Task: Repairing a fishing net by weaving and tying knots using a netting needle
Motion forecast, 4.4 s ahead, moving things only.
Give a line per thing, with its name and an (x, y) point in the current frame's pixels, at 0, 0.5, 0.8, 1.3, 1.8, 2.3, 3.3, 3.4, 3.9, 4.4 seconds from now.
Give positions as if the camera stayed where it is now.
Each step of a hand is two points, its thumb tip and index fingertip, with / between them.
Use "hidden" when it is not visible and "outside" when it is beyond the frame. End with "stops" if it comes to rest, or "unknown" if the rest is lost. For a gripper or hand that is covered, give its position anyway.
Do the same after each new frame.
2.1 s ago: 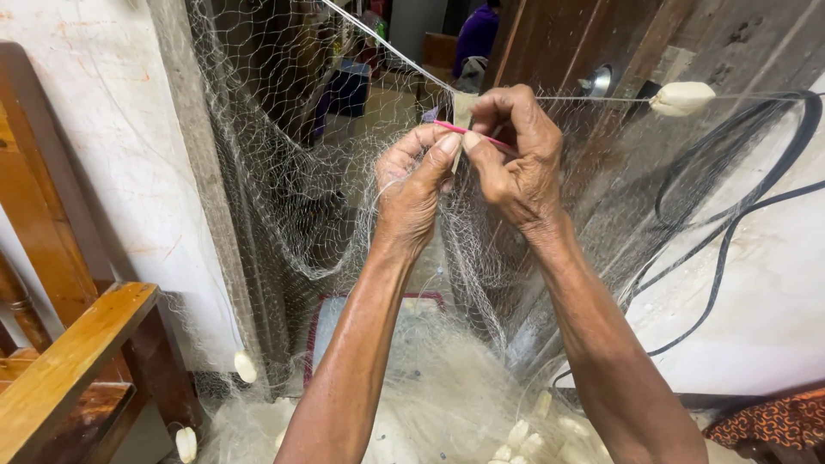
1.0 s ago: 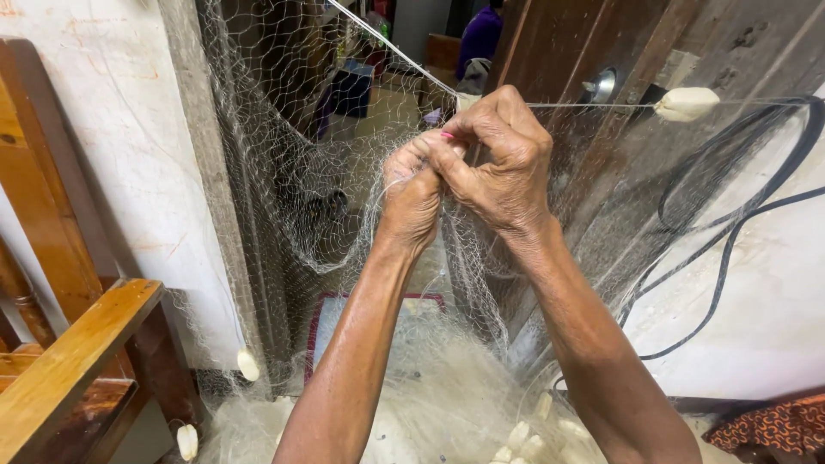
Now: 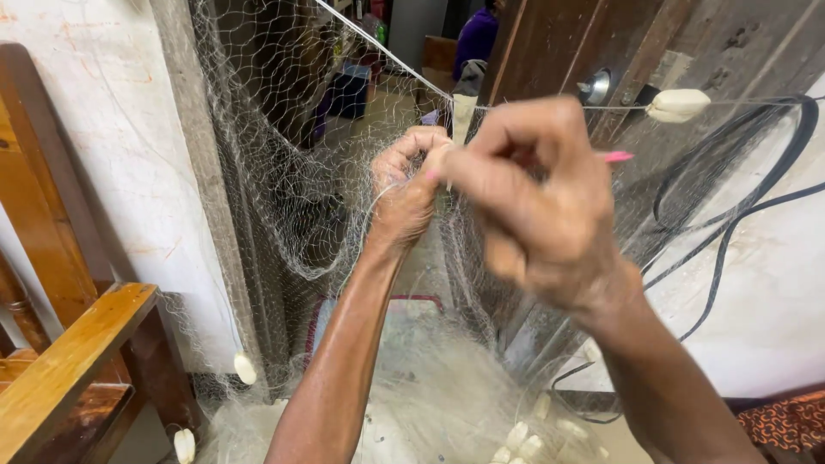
pink netting needle: (548, 157) (531, 155) (495, 176) (671, 172) (660, 277) (671, 354) (634, 414) (618, 417) (611, 419) (661, 395)
left hand: (448, 150)/(452, 153) (454, 148)/(453, 151) (453, 149)/(452, 151) (449, 153)/(451, 157) (445, 151)/(446, 153) (451, 153)/(448, 159) (447, 170)/(459, 166) (451, 170)/(457, 165) (455, 161)/(451, 167) (428, 160)/(437, 154)
right hand: (487, 167)/(447, 153) (477, 159)/(470, 155) (482, 182)/(484, 176) (711, 144)/(658, 135) (602, 297)/(594, 276) (621, 347)/(603, 326) (581, 395)/(567, 377) (570, 394)/(552, 377) (573, 396)/(551, 385) (598, 372)/(583, 360)

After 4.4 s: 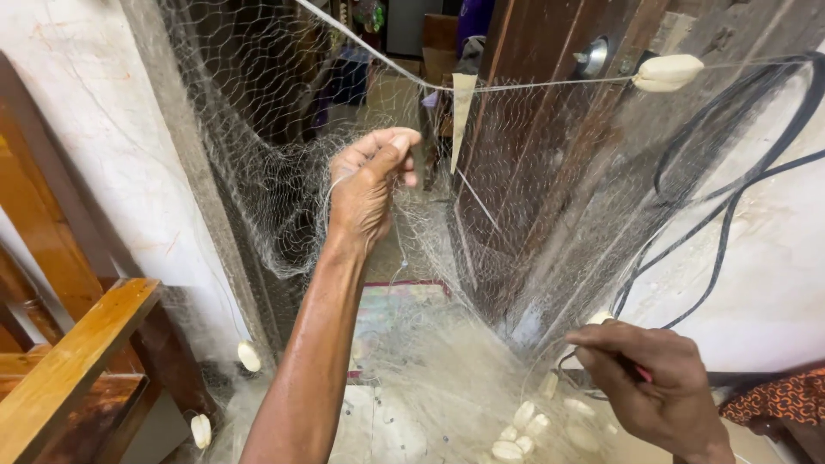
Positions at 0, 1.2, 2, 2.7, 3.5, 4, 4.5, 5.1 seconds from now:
pink netting needle: (643, 374) (645, 360) (531, 241) (537, 217) (528, 203) (535, 209) (659, 214) (502, 201)
nylon fishing net with floats: (436, 238) (447, 262) (457, 261) (452, 257) (441, 254) (441, 256) (432, 254) (431, 257)
left hand: (406, 143)/(414, 137) (384, 150)/(391, 150) (415, 159)/(423, 160) (372, 152)/(381, 153) (373, 153)/(381, 156) (401, 152)/(410, 145) (405, 160)/(417, 150) (411, 160)/(417, 147)
right hand: (581, 352)/(566, 341) (589, 344)/(603, 368) (502, 191)/(488, 183) (495, 189)/(503, 191) (483, 190)/(490, 193) (492, 185)/(501, 189) (700, 167)/(675, 142) (505, 213)/(483, 172)

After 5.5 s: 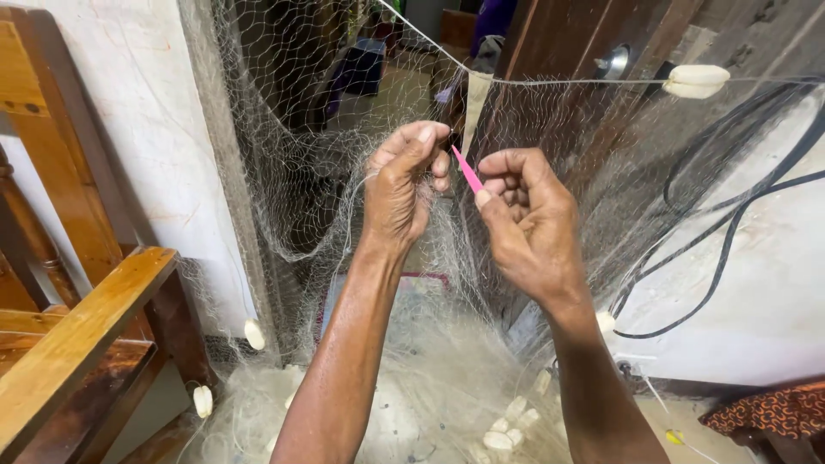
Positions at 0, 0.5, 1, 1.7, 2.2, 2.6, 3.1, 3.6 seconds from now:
pink netting needle: (474, 183) (466, 181) (469, 179) (473, 176) (470, 145) (459, 139) (603, 96) (604, 234)
left hand: (432, 130)/(444, 126) (431, 133)/(445, 129) (438, 137)/(453, 134) (443, 141)/(458, 134) (448, 143)/(456, 133) (444, 136)/(447, 134) (447, 146)/(453, 142) (438, 143)/(450, 142)
right hand: (492, 194)/(484, 165) (484, 191)/(475, 173) (487, 192)/(484, 172) (488, 186)/(492, 165) (469, 140)/(480, 111) (435, 121)/(436, 114) (625, 47)/(646, 50) (559, 265)/(558, 251)

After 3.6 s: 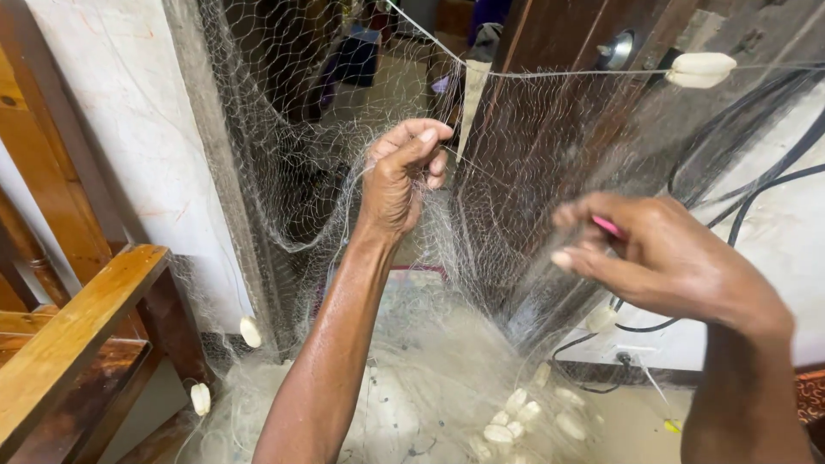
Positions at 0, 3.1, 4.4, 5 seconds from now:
pink netting needle: (608, 228) hidden (514, 164) (528, 154)
left hand: (436, 135)/(448, 134) (461, 150)/(453, 135) (442, 129)/(455, 132) (438, 124)/(453, 132)

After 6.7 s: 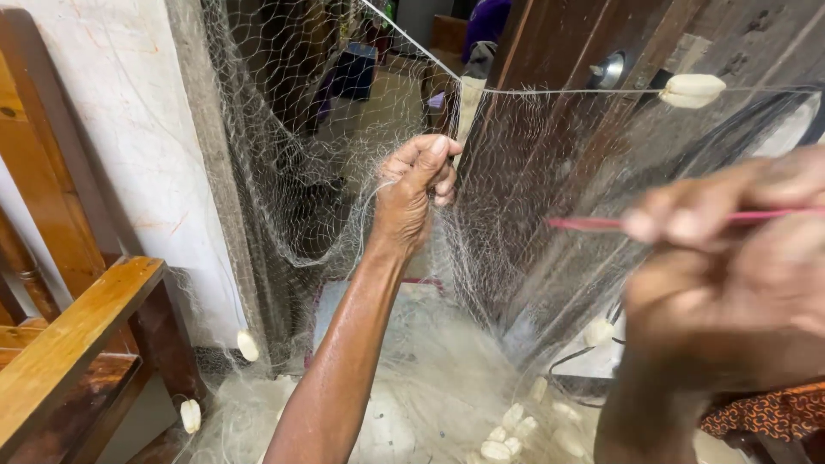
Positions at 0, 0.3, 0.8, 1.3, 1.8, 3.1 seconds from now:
pink netting needle: (683, 220) (574, 188) (497, 192) (560, 211) (553, 192) (537, 139)
right hand: (779, 218)/(757, 203) (521, 182)/(530, 182) (446, 197)/(452, 200) (531, 170)/(537, 179) (538, 142)/(541, 145) (512, 82)/(524, 89)

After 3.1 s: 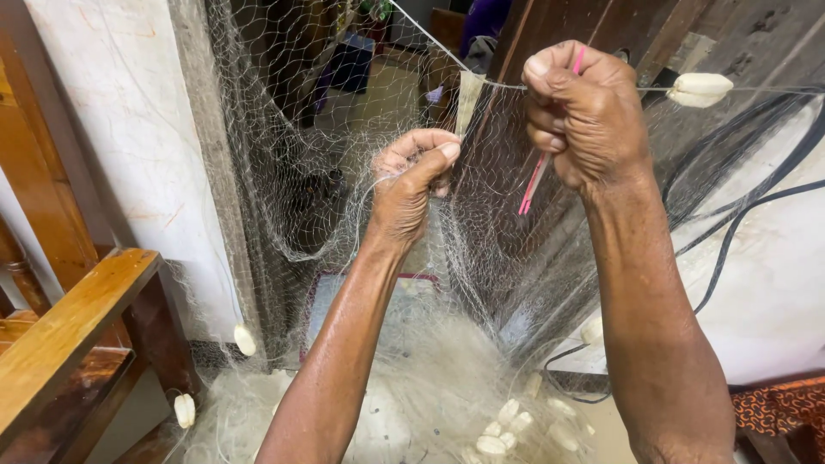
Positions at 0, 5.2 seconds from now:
nylon fishing net with floats: (447, 242) (444, 220)

